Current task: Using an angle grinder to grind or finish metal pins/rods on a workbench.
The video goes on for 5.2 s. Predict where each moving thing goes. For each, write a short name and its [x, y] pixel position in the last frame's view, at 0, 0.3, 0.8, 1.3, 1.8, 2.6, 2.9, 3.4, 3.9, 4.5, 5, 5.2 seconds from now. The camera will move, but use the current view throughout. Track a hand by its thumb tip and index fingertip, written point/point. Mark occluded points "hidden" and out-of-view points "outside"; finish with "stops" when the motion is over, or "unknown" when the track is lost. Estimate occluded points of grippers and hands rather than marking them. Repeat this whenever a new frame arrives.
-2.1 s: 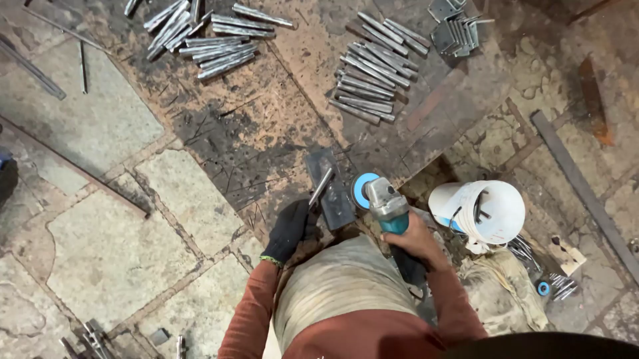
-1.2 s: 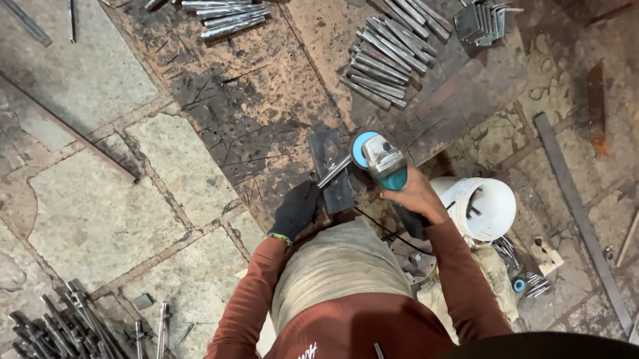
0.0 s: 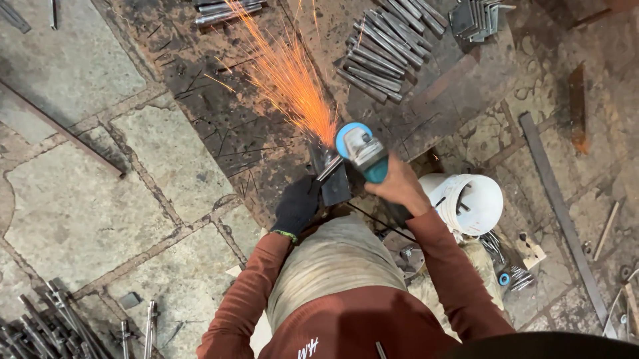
teal angle grinder with blue disc: [370, 160] [353, 178] [354, 177] [355, 175] [358, 174] [364, 163] [356, 178] [357, 176] [362, 173] [358, 175] [366, 168] [358, 183]
shiny steel rod: [330, 169] [322, 178] [323, 179] [325, 177] [325, 175] [329, 170] [324, 178] [323, 175] [325, 173] [323, 178] [327, 172] [321, 182]
left hand: [318, 183]/[317, 180] [321, 181]/[317, 181] [320, 182]/[318, 183] [318, 182]/[319, 187] [318, 180]/[322, 191] [316, 182]/[322, 192] [316, 183]/[319, 190] [314, 180]/[320, 190] stops
right hand: [368, 185]/[385, 153] [356, 203]/[369, 163] [357, 202]/[369, 160] [356, 200]/[371, 158] [359, 200]/[369, 158] [363, 187]/[377, 152] [356, 203]/[368, 167] [359, 200]/[374, 151] [359, 197]/[370, 156] [357, 200]/[366, 164] [363, 196]/[377, 161] [359, 207]/[367, 168]

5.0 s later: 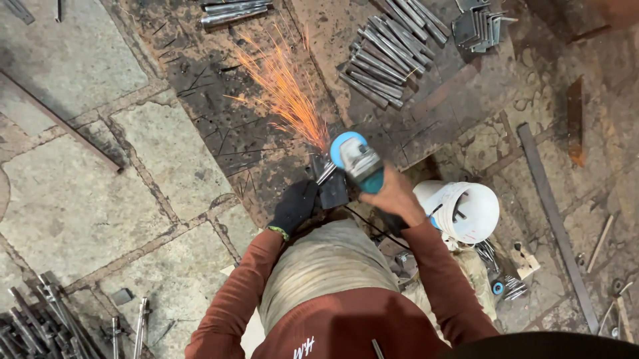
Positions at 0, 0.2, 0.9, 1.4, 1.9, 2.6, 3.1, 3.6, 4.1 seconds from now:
teal angle grinder with blue disc: [367, 170] [359, 184] [372, 201] [363, 203] [366, 201] [369, 198] [367, 198] [369, 192] [371, 189]
right hand: [363, 197]/[378, 163] [359, 208]/[368, 170] [368, 226]/[375, 195] [361, 228]/[369, 189] [363, 229]/[364, 197] [366, 226]/[367, 200] [363, 225]/[364, 202] [364, 221]/[365, 197] [363, 216]/[363, 200]

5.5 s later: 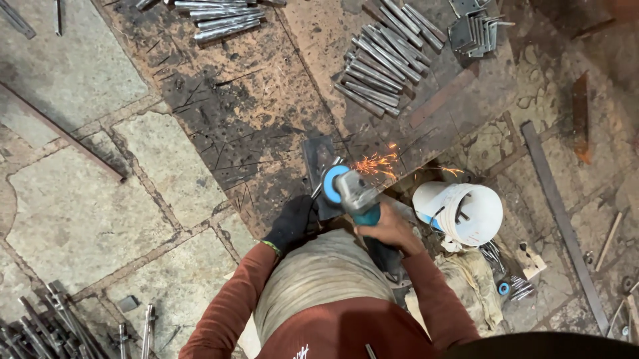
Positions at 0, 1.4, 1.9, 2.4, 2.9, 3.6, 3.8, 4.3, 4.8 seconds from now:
teal angle grinder with blue disc: [362, 203] [359, 208] [365, 205] [371, 202] [369, 202] [371, 204] [377, 208] [387, 208] [389, 198]
left hand: [309, 198]/[315, 209] [311, 199]/[311, 200] [314, 200]/[314, 198] [315, 200]/[314, 197] [313, 198]/[313, 200] [307, 195]/[313, 209] [307, 195]/[314, 205] [308, 193]/[313, 191] [312, 194]/[313, 191]
right hand: [358, 231]/[365, 202] [354, 232]/[362, 198] [357, 232]/[362, 203] [362, 228]/[370, 205] [360, 226]/[367, 200] [363, 230]/[367, 209] [368, 234]/[375, 216] [376, 234]/[379, 220] [378, 223]/[386, 199]

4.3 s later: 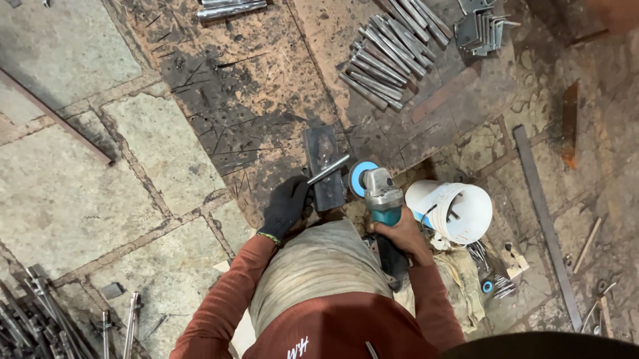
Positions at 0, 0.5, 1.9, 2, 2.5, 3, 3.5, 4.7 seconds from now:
teal angle grinder with blue disc: [384, 201] [386, 192] [369, 176] [373, 169] [367, 168] [374, 168] [369, 171] [383, 162]
left hand: [306, 184]/[310, 182] [310, 186]/[310, 183] [315, 186]/[314, 185] [315, 187]/[315, 185] [317, 187]/[316, 188] [316, 186]/[318, 189] [315, 185]/[320, 192] [317, 189]/[315, 183]
right hand: [372, 227]/[376, 214] [375, 216]/[384, 193] [365, 201]/[376, 168] [369, 194]/[380, 164] [364, 193]/[374, 165] [370, 193]/[383, 162] [367, 196]/[375, 165] [376, 188]/[391, 161]

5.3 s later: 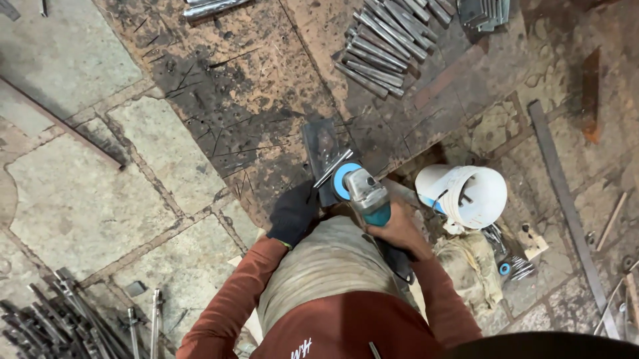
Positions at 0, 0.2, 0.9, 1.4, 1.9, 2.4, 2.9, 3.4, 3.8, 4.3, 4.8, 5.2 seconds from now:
left hand: [316, 191]/[315, 184] [317, 192]/[315, 187] [316, 193]/[314, 192] [316, 190]/[314, 191] [315, 190]/[314, 192] [314, 189]/[313, 193] [312, 189]/[314, 199] [310, 189]/[313, 201] [308, 188]/[313, 201] [309, 188]/[313, 201] [311, 189]/[312, 189] [312, 190]/[312, 187]
right hand: [366, 229]/[371, 211] [367, 220]/[374, 198] [359, 229]/[366, 189] [359, 227]/[363, 194] [360, 224]/[365, 195] [364, 217]/[371, 191] [361, 223]/[366, 200] [356, 228]/[361, 202] [358, 224]/[363, 192] [361, 227]/[366, 200] [370, 230]/[376, 202] [362, 221]/[371, 191]

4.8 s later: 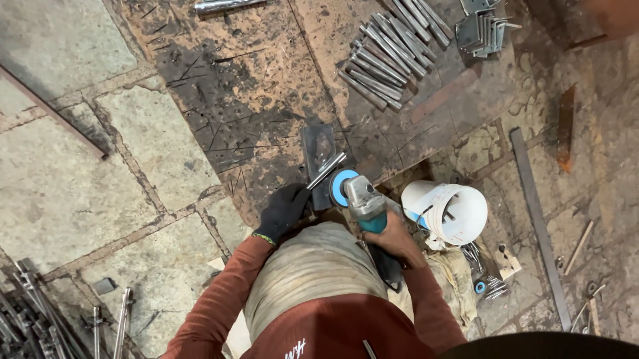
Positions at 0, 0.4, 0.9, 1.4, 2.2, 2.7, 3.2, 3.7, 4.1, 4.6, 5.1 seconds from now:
teal angle grinder with blue disc: [369, 210] [366, 200] [366, 201] [381, 200] [380, 204] [368, 207] [372, 202] [373, 190] [361, 185] [359, 183] [366, 181]
right hand: [363, 235]/[370, 207] [357, 225]/[365, 197] [356, 227]/[367, 199] [370, 223]/[378, 203] [370, 229]/[375, 207] [362, 231]/[368, 203] [363, 227]/[373, 197] [366, 212]/[383, 180] [358, 209]/[380, 171] [356, 207]/[373, 175] [362, 209]/[374, 176]

